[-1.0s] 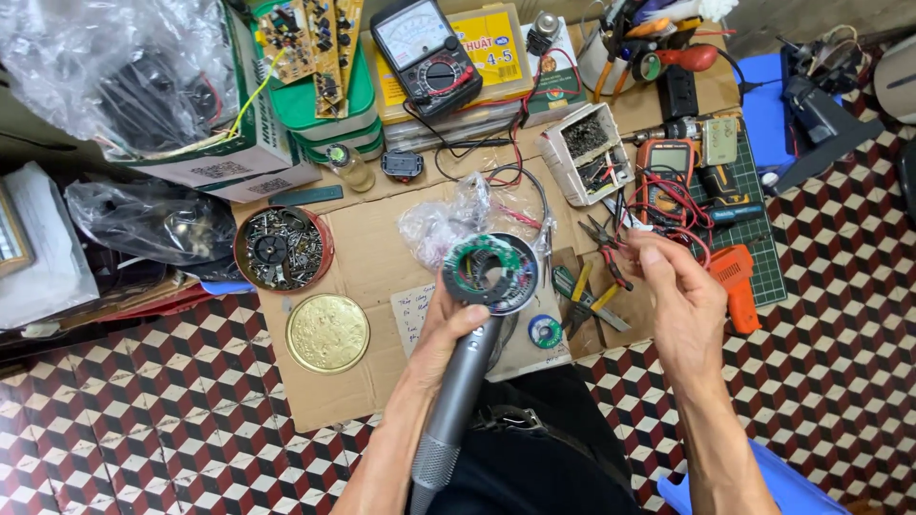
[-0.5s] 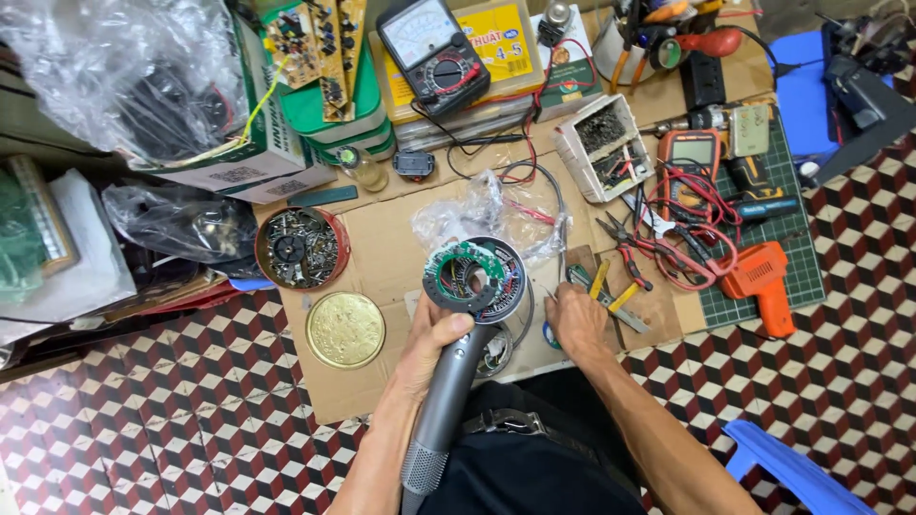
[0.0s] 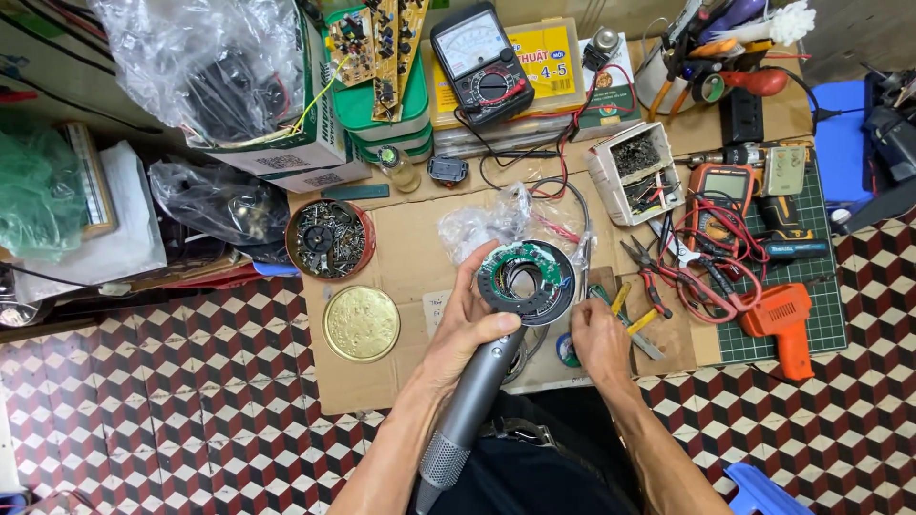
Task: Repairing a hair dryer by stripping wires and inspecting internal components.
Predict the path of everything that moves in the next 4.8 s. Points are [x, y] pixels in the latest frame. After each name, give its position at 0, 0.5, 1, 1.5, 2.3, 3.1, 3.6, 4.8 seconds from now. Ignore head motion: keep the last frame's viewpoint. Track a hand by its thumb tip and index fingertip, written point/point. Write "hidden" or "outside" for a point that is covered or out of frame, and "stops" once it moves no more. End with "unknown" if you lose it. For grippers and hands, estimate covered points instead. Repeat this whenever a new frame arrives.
gray hair dryer with exposed green circuit board: [491, 360] [495, 356] [492, 358] [513, 364] [515, 364] [509, 358] stops
small thin metal blade: hidden [608, 316] [566, 305] [578, 302] [581, 301] [567, 300] [568, 297] [570, 282]
left hand: [514, 323]/[498, 242] [515, 315]/[503, 252] [518, 317]/[504, 258] [538, 323]/[528, 274] [541, 325]/[530, 263] [532, 320]/[529, 263] [532, 320]/[527, 264] [535, 313]/[513, 258]
right hand: [578, 310]/[581, 310] [629, 328]/[623, 306] [585, 313]/[581, 293] [596, 322]/[590, 302] [600, 326]/[591, 308] [582, 315]/[583, 305] [582, 304]/[580, 300] [581, 294]/[578, 283]

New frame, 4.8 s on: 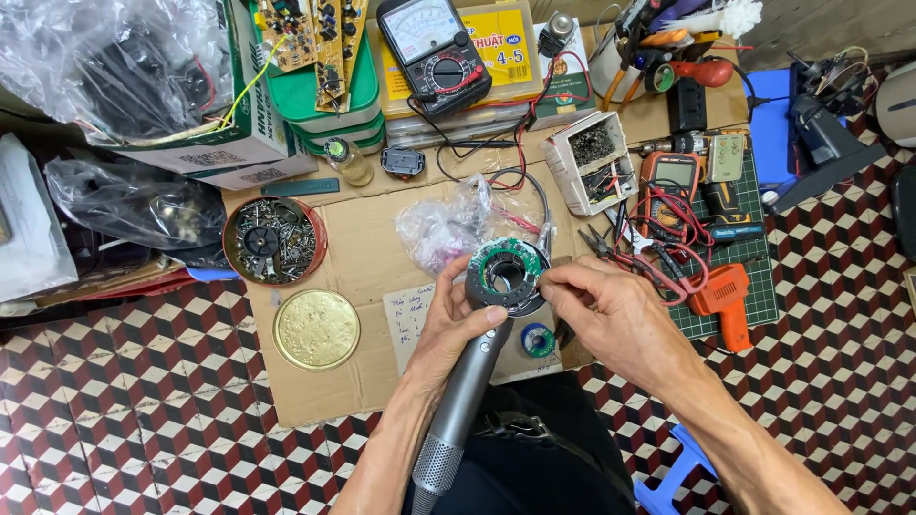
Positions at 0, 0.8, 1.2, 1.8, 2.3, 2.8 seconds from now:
gray hair dryer with exposed green circuit board: [477, 355] [474, 352] [474, 344] [462, 335] [500, 357] [526, 360]
small thin metal blade: [537, 282] [538, 275] [533, 264] [707, 281] hidden hidden
left hand: [503, 315]/[476, 257] [498, 312]/[479, 255] [495, 301]/[478, 256] [478, 288]/[463, 240] [497, 317]/[461, 261] [525, 321]/[470, 265]
right hand: [549, 294]/[544, 282] [549, 284]/[552, 277] [555, 277]/[546, 263] [740, 299]/[725, 273] [532, 246]/[540, 263] [552, 252]/[566, 262]

